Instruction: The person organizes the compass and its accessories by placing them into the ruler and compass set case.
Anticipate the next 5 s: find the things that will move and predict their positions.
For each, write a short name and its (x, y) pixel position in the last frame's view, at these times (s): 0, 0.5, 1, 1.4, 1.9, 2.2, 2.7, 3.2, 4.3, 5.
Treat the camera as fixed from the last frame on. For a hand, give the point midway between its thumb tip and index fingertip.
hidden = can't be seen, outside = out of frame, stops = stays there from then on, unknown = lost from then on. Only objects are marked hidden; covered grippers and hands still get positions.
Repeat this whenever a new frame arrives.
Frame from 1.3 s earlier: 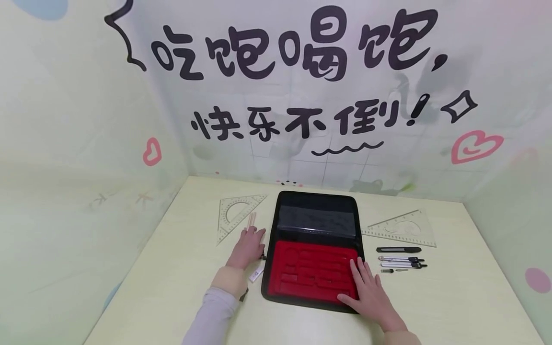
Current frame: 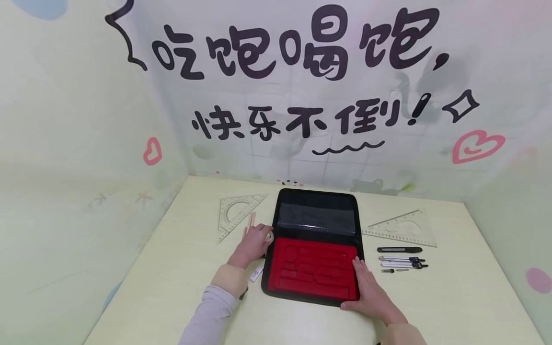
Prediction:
small clear tape roll: (269, 237) (282, 241) (292, 245) (293, 248) stops
left hand: (264, 235) (280, 239) (289, 244) (289, 247) stops

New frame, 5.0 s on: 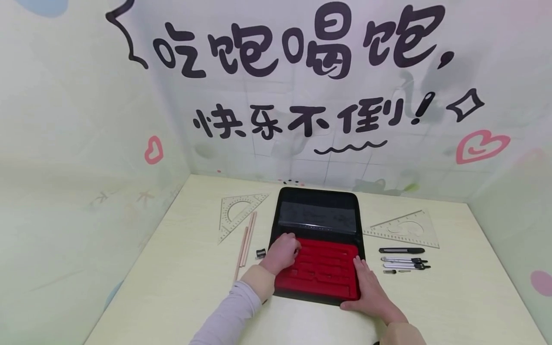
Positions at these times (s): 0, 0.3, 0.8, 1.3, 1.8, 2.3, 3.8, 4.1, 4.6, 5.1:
black pencil sharpener: (260, 253) (260, 253) (260, 253) (260, 253) (260, 253) (260, 253) (260, 252) (259, 250) (266, 249) (280, 252)
left hand: (290, 250) (289, 249) (289, 249) (287, 250) (284, 245) (259, 242) (256, 255) (255, 252) (262, 250) (277, 252)

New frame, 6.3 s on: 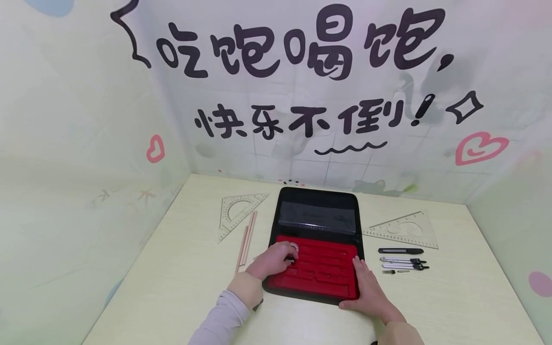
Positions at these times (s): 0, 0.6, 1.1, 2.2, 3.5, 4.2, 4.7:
left hand: (286, 259) (287, 261) (286, 261) (285, 259) (281, 257) (256, 252) (254, 255)

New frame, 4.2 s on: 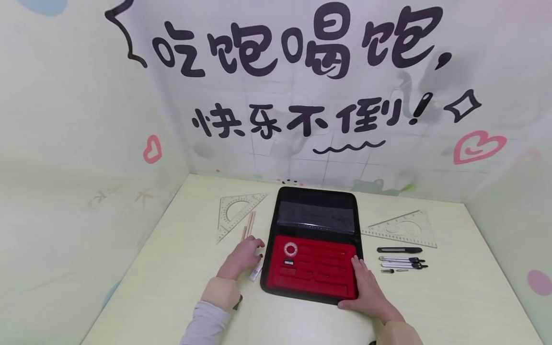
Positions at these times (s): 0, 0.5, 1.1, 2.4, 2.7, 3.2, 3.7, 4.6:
small metal compass attachment: (260, 256) (260, 254) (261, 254) (303, 266) (306, 269) stops
left hand: (254, 252) (253, 256) (254, 255) (298, 267) (300, 270) (301, 273) (302, 270) (300, 268)

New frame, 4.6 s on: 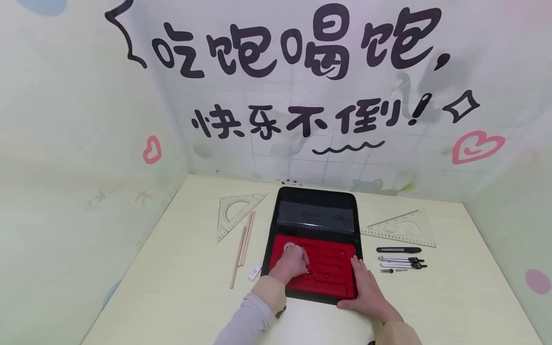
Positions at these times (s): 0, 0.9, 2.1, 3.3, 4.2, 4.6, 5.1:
white eraser: (254, 272) (254, 272) (259, 266) (270, 262) (291, 266) stops
left hand: (300, 267) (300, 269) (251, 266) (264, 260) (285, 266) stops

